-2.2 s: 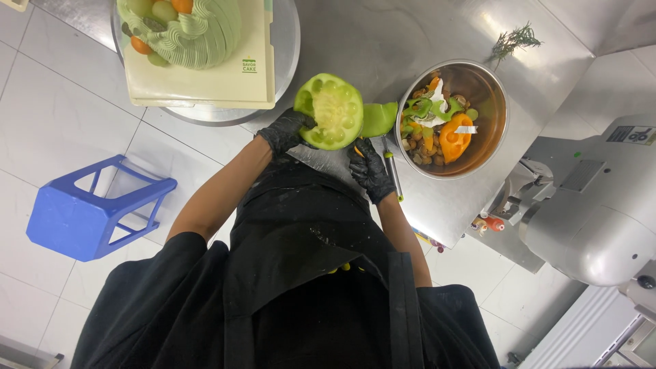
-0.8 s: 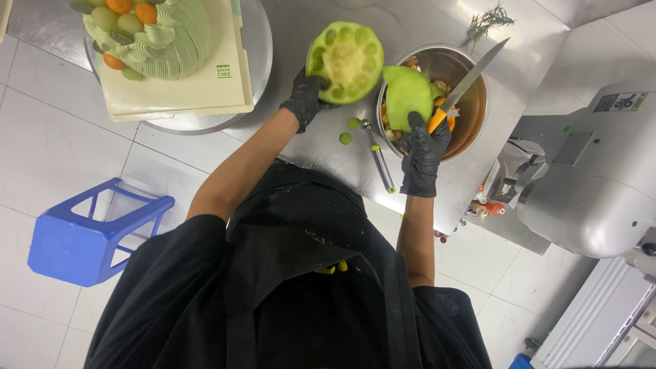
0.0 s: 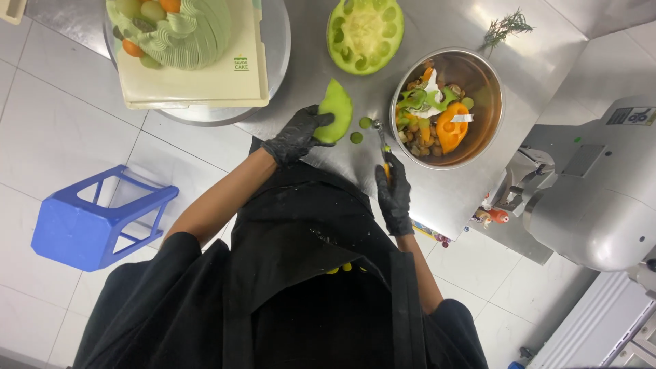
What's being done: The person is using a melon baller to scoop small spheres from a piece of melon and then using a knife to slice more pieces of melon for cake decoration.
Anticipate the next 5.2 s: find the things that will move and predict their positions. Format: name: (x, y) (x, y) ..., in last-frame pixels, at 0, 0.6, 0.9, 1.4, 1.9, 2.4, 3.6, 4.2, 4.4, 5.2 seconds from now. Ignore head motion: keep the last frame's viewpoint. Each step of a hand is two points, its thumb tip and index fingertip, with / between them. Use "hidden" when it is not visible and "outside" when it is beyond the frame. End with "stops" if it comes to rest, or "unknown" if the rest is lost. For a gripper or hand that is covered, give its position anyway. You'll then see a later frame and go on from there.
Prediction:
green melon slice: (334, 112) (347, 130) (372, 122) (361, 130) (352, 126) (350, 126) (346, 124) (345, 127) (332, 135) (316, 130)
orange-handled knife: (384, 156) (376, 176) (342, 188) (299, 223) (291, 224) (308, 211) (308, 213) (318, 223) (351, 190) (313, 154)
metal melon baller: (385, 147) (385, 147) (385, 147) (385, 147) (385, 147) (385, 147) (385, 147) (385, 147) (385, 147) (373, 159)
left hand: (333, 116)/(338, 112) (337, 121)/(353, 116) (345, 98)/(375, 103) (361, 98)/(386, 115) (357, 86)/(372, 95) (352, 80)/(367, 103) (340, 80)/(353, 104) (334, 79)/(359, 102) (329, 123)/(363, 109) (311, 139)/(313, 122)
right hand: (377, 168)/(387, 152) (384, 173)/(384, 154) (368, 182)/(381, 150) (351, 193)/(362, 155) (351, 191)/(362, 157) (355, 195)/(356, 176) (354, 193)/(351, 185) (366, 197)/(368, 169) (360, 194)/(369, 172) (374, 177)/(380, 154)

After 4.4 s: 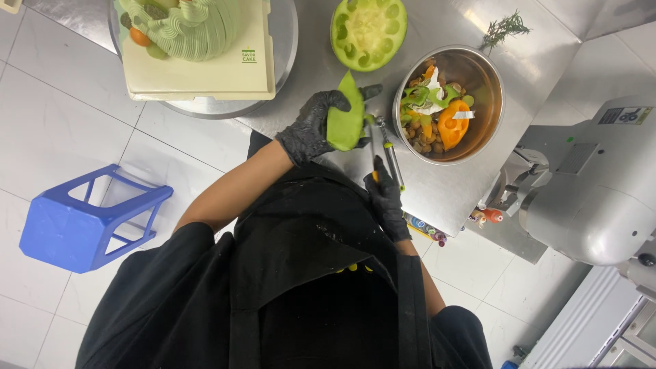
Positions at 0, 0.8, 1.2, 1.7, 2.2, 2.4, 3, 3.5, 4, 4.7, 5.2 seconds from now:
green melon slice: (345, 115) (321, 117) (314, 112) (317, 115) (328, 140) (322, 111) (318, 117) (316, 105) (307, 97) (309, 88) (313, 93)
orange-handled knife: (373, 162) (342, 147) stops
metal melon baller: (391, 154) (381, 143) (338, 140) (334, 139) (340, 126) (334, 119) (331, 116) (324, 115) (320, 99) (318, 92) (328, 88)
green frosted cake on square board: (189, 23) (189, 23) (189, 23) (189, 23) (189, 23) (189, 23) (189, 23) (189, 23) (189, 23) (181, 25) (175, 14)
left hand: (344, 101)/(376, 89) (316, 125)/(318, 109) (307, 118)/(306, 103) (309, 122)/(306, 106) (338, 121)/(339, 116) (311, 107)/(315, 97) (325, 126)/(333, 126) (309, 116)/(302, 111) (312, 106)/(311, 105) (302, 93)/(301, 89) (308, 96)/(316, 98)
right hand: (366, 180)/(375, 157) (379, 164)/(386, 141) (345, 157)/(346, 134) (342, 156)/(340, 140) (351, 144)/(350, 140) (341, 135)/(342, 129) (337, 135)/(340, 122) (335, 133)/(337, 128) (328, 115)/(334, 119) (326, 113)/(328, 109) (334, 102)/(341, 101)

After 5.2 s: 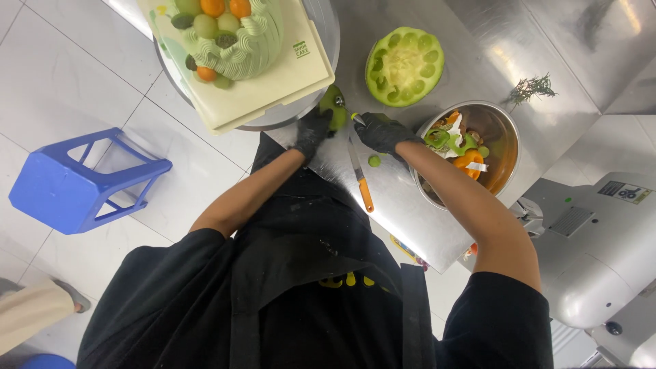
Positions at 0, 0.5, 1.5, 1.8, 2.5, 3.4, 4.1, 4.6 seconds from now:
green melon slice: (333, 107) (341, 96) (341, 119) (352, 132) (336, 115) (342, 113) (368, 133) (358, 134)
metal melon baller: (360, 121) (358, 112) (367, 138) (364, 139) (387, 160) (375, 159) (406, 142) (403, 202)
green frosted cake on square board: (231, 34) (246, 48) stops
left hand: (328, 109)/(335, 113) (344, 101)/(348, 103) (341, 125)/(339, 118) (359, 137)/(356, 129) (334, 118)/(330, 107) (335, 123)/(338, 106) (351, 124)/(361, 124) (349, 138)/(354, 124)
right hand: (356, 126)/(362, 124) (356, 119)/(360, 119) (360, 145)/(370, 151) (358, 141)/(367, 159) (391, 157)/(370, 165) (373, 165)/(372, 155) (391, 147)/(394, 146) (394, 205)/(402, 190)

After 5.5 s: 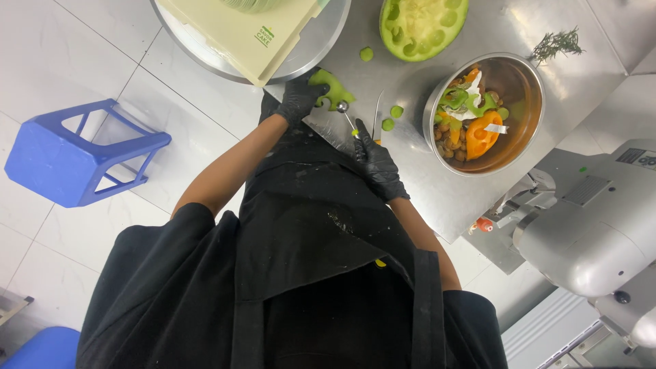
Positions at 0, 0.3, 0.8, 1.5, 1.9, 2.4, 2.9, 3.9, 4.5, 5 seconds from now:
green melon slice: (331, 89) (336, 93) (340, 99) (351, 110) (353, 102) (340, 98) (346, 88) (340, 87) (345, 108) (353, 105)
metal melon baller: (358, 138) (357, 137) (362, 132) (371, 120) (371, 112) (365, 115) (362, 118) (364, 109) (364, 118) (375, 113)
left hand: (327, 89)/(325, 77) (334, 90)/(332, 77) (335, 92)/(333, 79) (355, 118)/(354, 115) (356, 112)/(354, 111) (341, 105)/(335, 102) (339, 80)/(335, 69) (336, 91)/(336, 92) (344, 115)/(343, 118) (364, 123)/(366, 128)
right hand: (356, 143)/(360, 118) (354, 137)/(357, 116) (360, 136)/(359, 121) (368, 120)/(371, 117) (368, 113)/(372, 99) (361, 115)/(366, 104) (359, 121)/(362, 103) (360, 111)/(365, 99) (360, 121)/(363, 109) (371, 100)/(356, 105)

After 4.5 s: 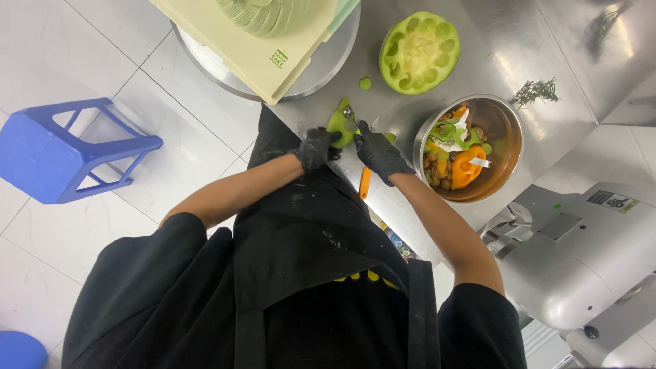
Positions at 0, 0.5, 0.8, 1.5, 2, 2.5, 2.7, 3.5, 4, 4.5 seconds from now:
green melon slice: (341, 124) (349, 122) (345, 138) (340, 129) (340, 117) (343, 125) (342, 127) (351, 122) (351, 127) (360, 132)
metal melon baller: (360, 135) (371, 132) (396, 126) (403, 119) (400, 123) (363, 161) (364, 159) (368, 162) (366, 161) (374, 152)
thin round melon piece: hidden hidden hidden (379, 127) (395, 121) (412, 115) stops
left hand: (339, 131)/(338, 133) (358, 140)/(359, 145) (335, 150)/(335, 146) (324, 133)/(333, 134) (340, 131)/(341, 141) (337, 123)/(329, 87) (346, 117)/(343, 104) (347, 122)/(351, 109) (350, 127)/(353, 115) (361, 130)/(365, 125)
right hand: (356, 138)/(359, 127) (368, 119)/(353, 123) (380, 131)/(379, 126) (381, 131)/(382, 120) (391, 128)/(406, 110) (358, 167)/(362, 148) (361, 166)/(364, 145) (366, 168)/(370, 144) (363, 164)/(364, 145) (377, 157)/(369, 141)

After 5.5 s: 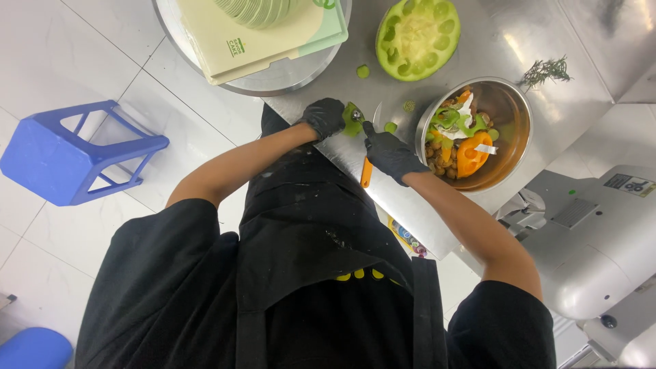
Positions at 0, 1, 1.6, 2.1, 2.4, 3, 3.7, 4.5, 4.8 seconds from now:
green melon slice: (352, 120) (354, 118) (355, 126) (361, 130) (373, 128) (345, 150) (356, 139) (361, 124) (387, 127)
metal melon baller: (372, 139) (368, 134) (374, 143) (375, 146) (372, 154) (368, 149) (397, 135) (394, 133) (421, 149)
left hand: (342, 122)/(339, 118) (354, 127)/(352, 138) (365, 112)/(368, 111) (365, 120)/(370, 117) (362, 133)/(363, 117) (365, 124)/(367, 121) (347, 136)/(347, 125) (366, 128)/(368, 111) (391, 142)/(393, 113)
right hand: (368, 144)/(367, 121) (364, 138)/(363, 116) (381, 156)/(364, 132) (388, 161)/(374, 147) (375, 172)/(367, 140) (372, 160)/(361, 136) (378, 142)/(379, 130) (376, 141)/(382, 137) (411, 148)/(412, 137)

